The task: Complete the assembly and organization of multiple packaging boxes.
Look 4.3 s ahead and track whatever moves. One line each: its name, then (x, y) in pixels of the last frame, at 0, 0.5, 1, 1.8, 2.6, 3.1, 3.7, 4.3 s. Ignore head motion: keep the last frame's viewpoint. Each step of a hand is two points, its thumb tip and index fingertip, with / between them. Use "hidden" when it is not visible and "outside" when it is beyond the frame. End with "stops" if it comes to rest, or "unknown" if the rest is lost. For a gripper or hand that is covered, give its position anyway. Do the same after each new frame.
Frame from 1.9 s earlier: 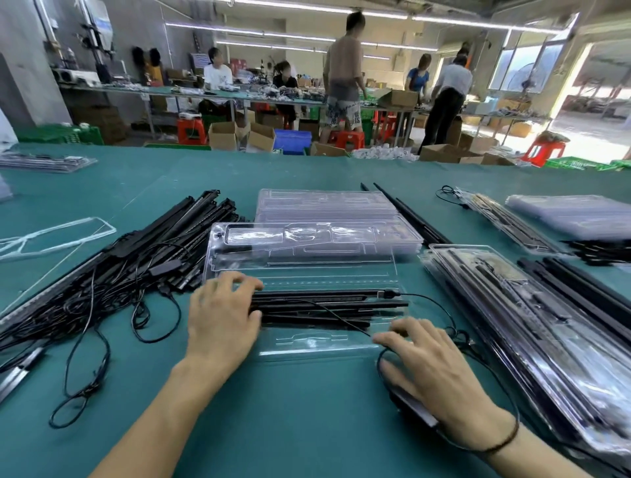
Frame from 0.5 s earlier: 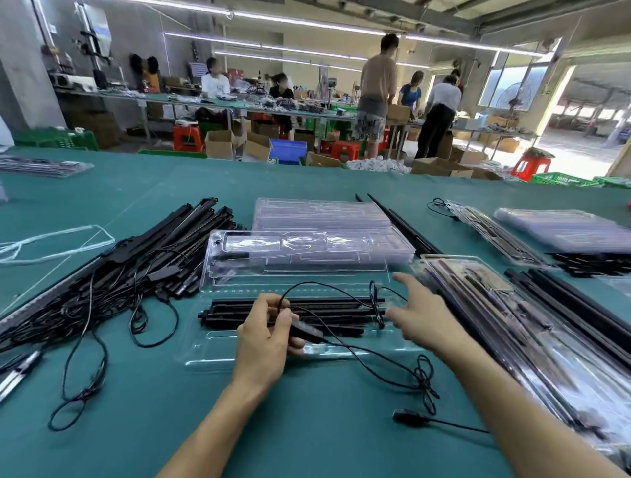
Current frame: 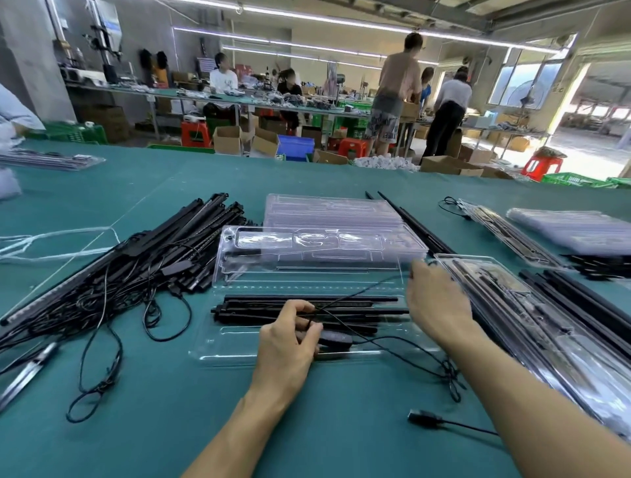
black cable with inline controller: (335, 340) (334, 337) (334, 342) (344, 369) (317, 341) (316, 346) (322, 344) (321, 344)
left hand: (319, 324)/(317, 313) (313, 324)/(301, 316) (300, 308)/(281, 329) (328, 387)/(309, 369) (286, 335)/(282, 342) (304, 340)/(300, 340) (315, 346)/(307, 339) (282, 349)/(276, 340)
right hand: (418, 279)/(415, 277) (311, 241)/(279, 241) (407, 358)/(398, 335) (361, 371)/(349, 346) (331, 340)/(323, 327) (330, 344)/(320, 339) (341, 341)/(323, 330) (371, 338)/(355, 342)

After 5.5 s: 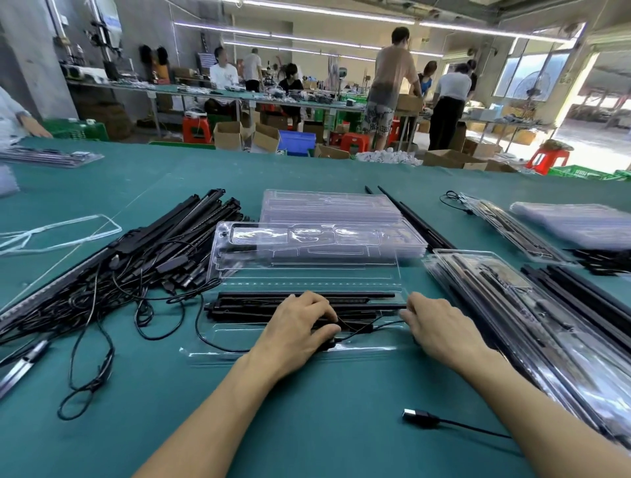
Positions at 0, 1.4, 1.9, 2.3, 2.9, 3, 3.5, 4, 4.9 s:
left hand: (338, 324)/(334, 316) (343, 327)/(346, 295) (344, 328)/(346, 295) (343, 329)/(345, 296) (343, 328)/(345, 296) (342, 328)/(344, 296) (346, 331)/(345, 302) (372, 327)/(367, 332) (386, 309)/(373, 325)
right hand: (400, 307)/(414, 315) (415, 324)/(398, 322) (375, 321)/(354, 296) (369, 350)/(346, 314) (373, 341)/(369, 336) (375, 323)/(388, 332) (369, 327)/(379, 319) (389, 338)/(377, 334) (383, 342)/(392, 348)

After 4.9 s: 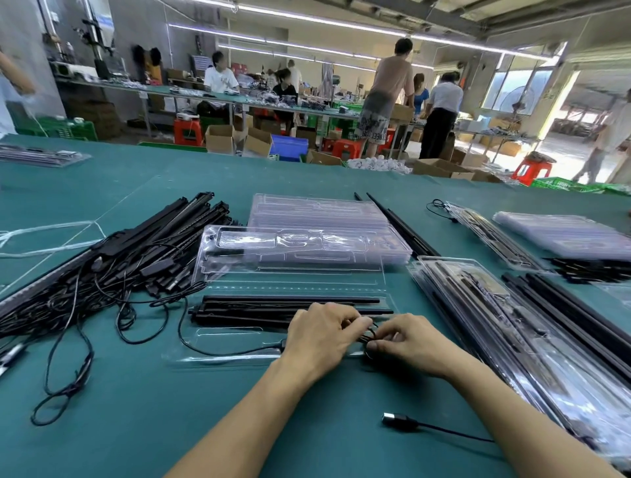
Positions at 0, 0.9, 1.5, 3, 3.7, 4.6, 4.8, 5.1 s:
clear plastic clamshell package: (289, 298) (289, 298) (289, 298) (289, 298) (289, 298) (291, 301) (291, 311) (290, 316)
left hand: (369, 314)/(356, 330) (369, 338)/(352, 341) (369, 335)/(350, 309) (184, 315)/(184, 310) (163, 306)/(174, 301) (202, 274)/(198, 266) (199, 284)/(192, 271) (142, 269)/(183, 287)
right hand: (366, 346)/(374, 353) (374, 342)/(384, 356) (380, 330)/(357, 307) (352, 333)/(354, 316) (353, 333)/(357, 326) stops

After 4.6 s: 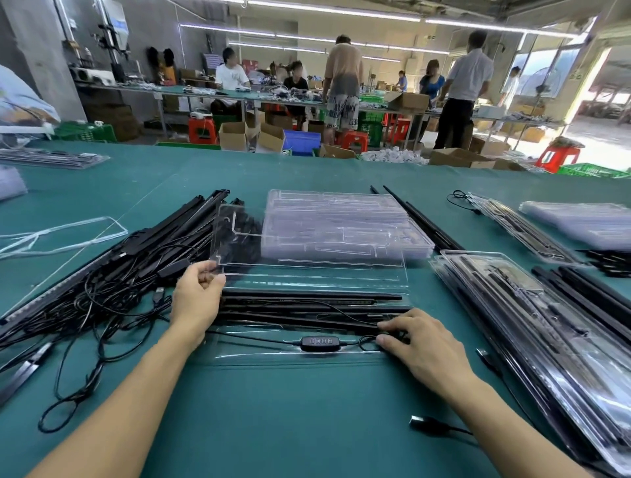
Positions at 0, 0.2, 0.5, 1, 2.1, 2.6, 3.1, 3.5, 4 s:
clear plastic clamshell package: (311, 299) (312, 309) (310, 315) (317, 328) (305, 321) stops
left hand: (220, 273)/(216, 264) (218, 282)/(211, 270) (162, 268)/(203, 285) (219, 326)/(215, 319) (331, 345)/(305, 293) (332, 347)/(307, 295) (325, 341)/(305, 287) stops
right hand: (375, 332)/(377, 323) (375, 332)/(375, 323) (375, 332)/(376, 322) (400, 355)/(394, 343) (319, 332)/(335, 318) (318, 339)/(333, 324) (413, 330)/(424, 317) (425, 340)/(435, 327) (421, 341)/(431, 325)

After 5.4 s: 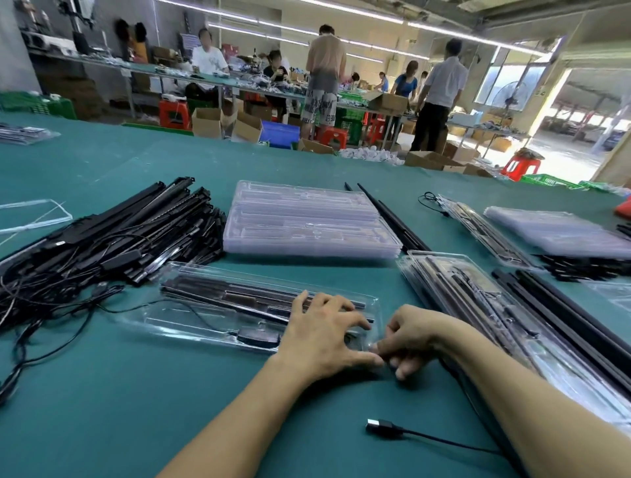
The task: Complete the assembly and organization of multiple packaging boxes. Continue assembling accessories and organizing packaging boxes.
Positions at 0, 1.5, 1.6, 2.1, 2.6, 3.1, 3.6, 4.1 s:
clear plastic clamshell package: (261, 310) (263, 316) (264, 316) (266, 312) (295, 302) (321, 276) (377, 250) (422, 212)
black cable with inline controller: (258, 337) (257, 338) (257, 337) (257, 338) (286, 323) (329, 298) (404, 266) (476, 204)
left hand: (385, 360)/(366, 322) (386, 367)/(369, 325) (385, 365)/(369, 326) (372, 340)/(360, 304) (193, 288)/(178, 279) (214, 279)/(201, 299) (288, 277)/(273, 290) (296, 322)/(290, 299)
right hand: (370, 355)/(388, 354) (371, 358)/(389, 349) (370, 358)/(388, 350) (367, 355)/(382, 357) (386, 321)/(383, 325) (430, 267)/(412, 276) (309, 284)/(326, 271) (453, 244)/(434, 254)

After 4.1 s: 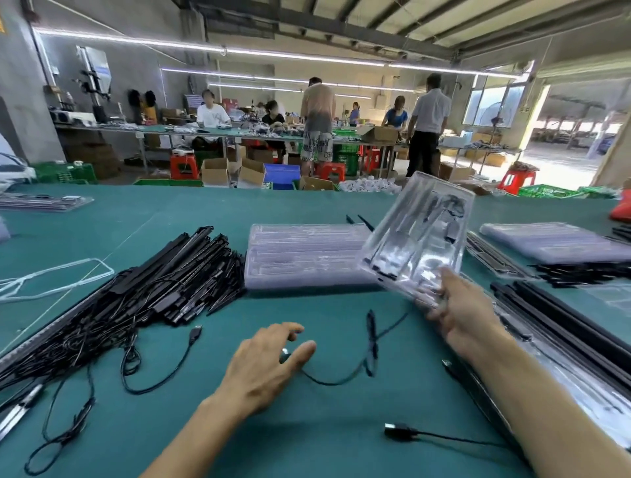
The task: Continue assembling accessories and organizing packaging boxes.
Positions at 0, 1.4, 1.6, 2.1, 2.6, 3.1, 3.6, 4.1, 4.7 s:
clear plastic clamshell package: (419, 237) (473, 316) (478, 320) (478, 321) (467, 302) stops
black cable with inline controller: (451, 232) (524, 345) (530, 350) (498, 316) (484, 312) hidden hidden hidden hidden
left hand: (315, 342)/(308, 325) (299, 335)/(303, 342) (254, 332)/(258, 340) (230, 331)/(236, 338) (233, 297)/(239, 299) (240, 296)/(243, 278) (245, 295)/(251, 281) (246, 296)/(253, 283) (254, 297)/(238, 281)
right hand: (440, 265)/(426, 275) (494, 365)/(484, 370) (512, 364)/(502, 377) (495, 360)/(468, 359) (347, 302)/(348, 308) (249, 274)/(256, 276) (250, 277)/(258, 279) (247, 275)/(261, 279) (230, 289)/(245, 289)

